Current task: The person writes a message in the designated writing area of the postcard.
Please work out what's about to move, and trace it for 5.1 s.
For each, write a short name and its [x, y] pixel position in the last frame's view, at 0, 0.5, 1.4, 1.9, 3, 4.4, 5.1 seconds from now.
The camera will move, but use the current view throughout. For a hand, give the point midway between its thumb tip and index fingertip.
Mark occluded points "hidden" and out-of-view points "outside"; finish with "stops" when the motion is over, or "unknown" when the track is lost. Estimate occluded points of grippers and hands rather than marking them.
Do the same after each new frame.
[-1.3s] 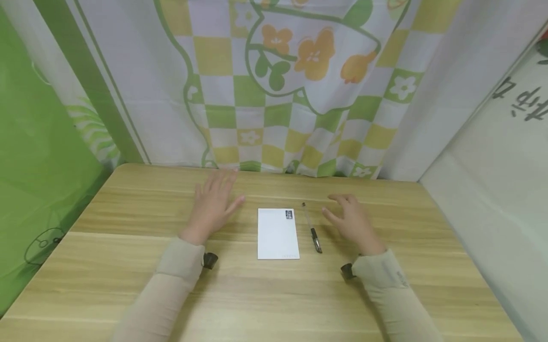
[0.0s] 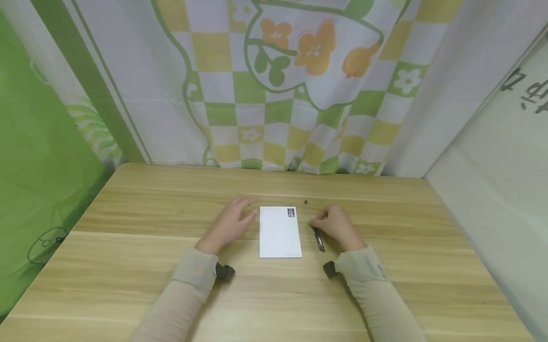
clear pen with black grip: [314, 226] [314, 226] [309, 219] [306, 215] [281, 231] [285, 215] [290, 208]
pen cap with black clip: [320, 244] [321, 244] [311, 240] [304, 236] [285, 254] [278, 238] [279, 225]
left hand: [262, 205] [268, 211] [274, 215] [275, 216] [276, 214] [282, 225] [280, 227]
right hand: [317, 222] [317, 223] [314, 216] [309, 212] [284, 228] [290, 214] [292, 210]

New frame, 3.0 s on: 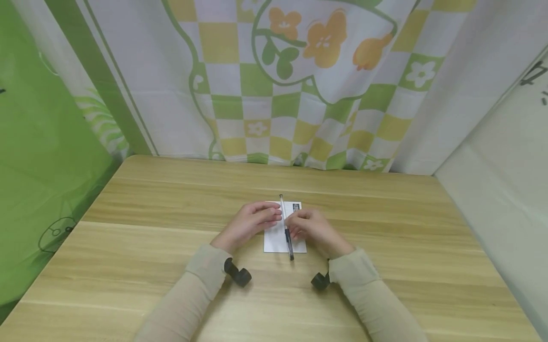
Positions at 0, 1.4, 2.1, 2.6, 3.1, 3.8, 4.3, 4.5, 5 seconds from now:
clear pen with black grip: [286, 227] [291, 211] [296, 203] stops
pen cap with black clip: [290, 250] [283, 234] [284, 221] [280, 215] [276, 211] [275, 204] stops
left hand: [281, 210] [287, 221] [285, 222] [280, 217] [276, 210] [273, 203] stops
right hand: [290, 224] [295, 210] [298, 206] stops

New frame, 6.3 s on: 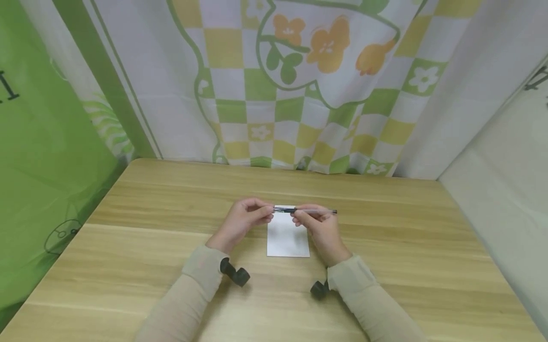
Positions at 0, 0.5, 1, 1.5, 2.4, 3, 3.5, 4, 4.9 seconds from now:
clear pen with black grip: [305, 211] [305, 211] [305, 212] [306, 213] [310, 211] [311, 209] [315, 207] [317, 206] [320, 206]
pen cap with black clip: [280, 210] [279, 210] [279, 211] [276, 211] [274, 209] [270, 206] [263, 202] [250, 197] [230, 194]
left hand: [276, 209] [277, 210] [277, 211] [275, 211] [271, 208] [267, 207] [261, 202] [250, 197] [232, 193]
right hand: [298, 209] [297, 211] [297, 211] [298, 212] [301, 211] [303, 208] [307, 206] [309, 205] [313, 204]

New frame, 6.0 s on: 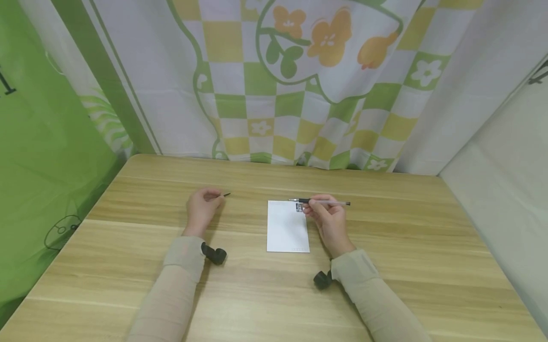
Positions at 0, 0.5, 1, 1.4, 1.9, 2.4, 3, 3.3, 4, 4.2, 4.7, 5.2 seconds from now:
clear pen with black grip: [320, 201] [319, 202] [320, 202] [320, 202] [321, 201] [320, 201] [320, 201] [321, 202] [318, 202] [317, 202] [314, 200] [309, 197]
left hand: [227, 195] [226, 197] [226, 199] [227, 194] [240, 193] [256, 199] [269, 210] [272, 213] [273, 218] [273, 218] unknown

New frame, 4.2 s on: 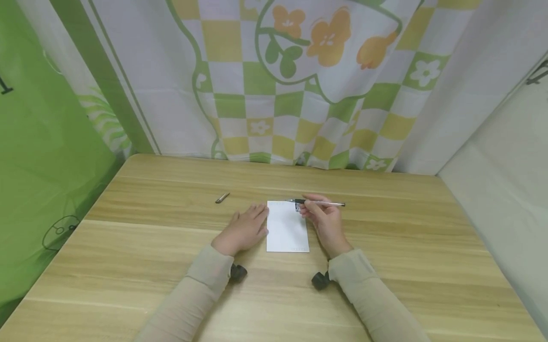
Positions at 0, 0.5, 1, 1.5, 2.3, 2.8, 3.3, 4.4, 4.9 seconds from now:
clear pen with black grip: [316, 202] [313, 200] [308, 196] [303, 194] [296, 195] [294, 197] stops
right hand: [307, 198] [302, 196] [297, 194] [293, 193] [287, 196] [286, 198] stops

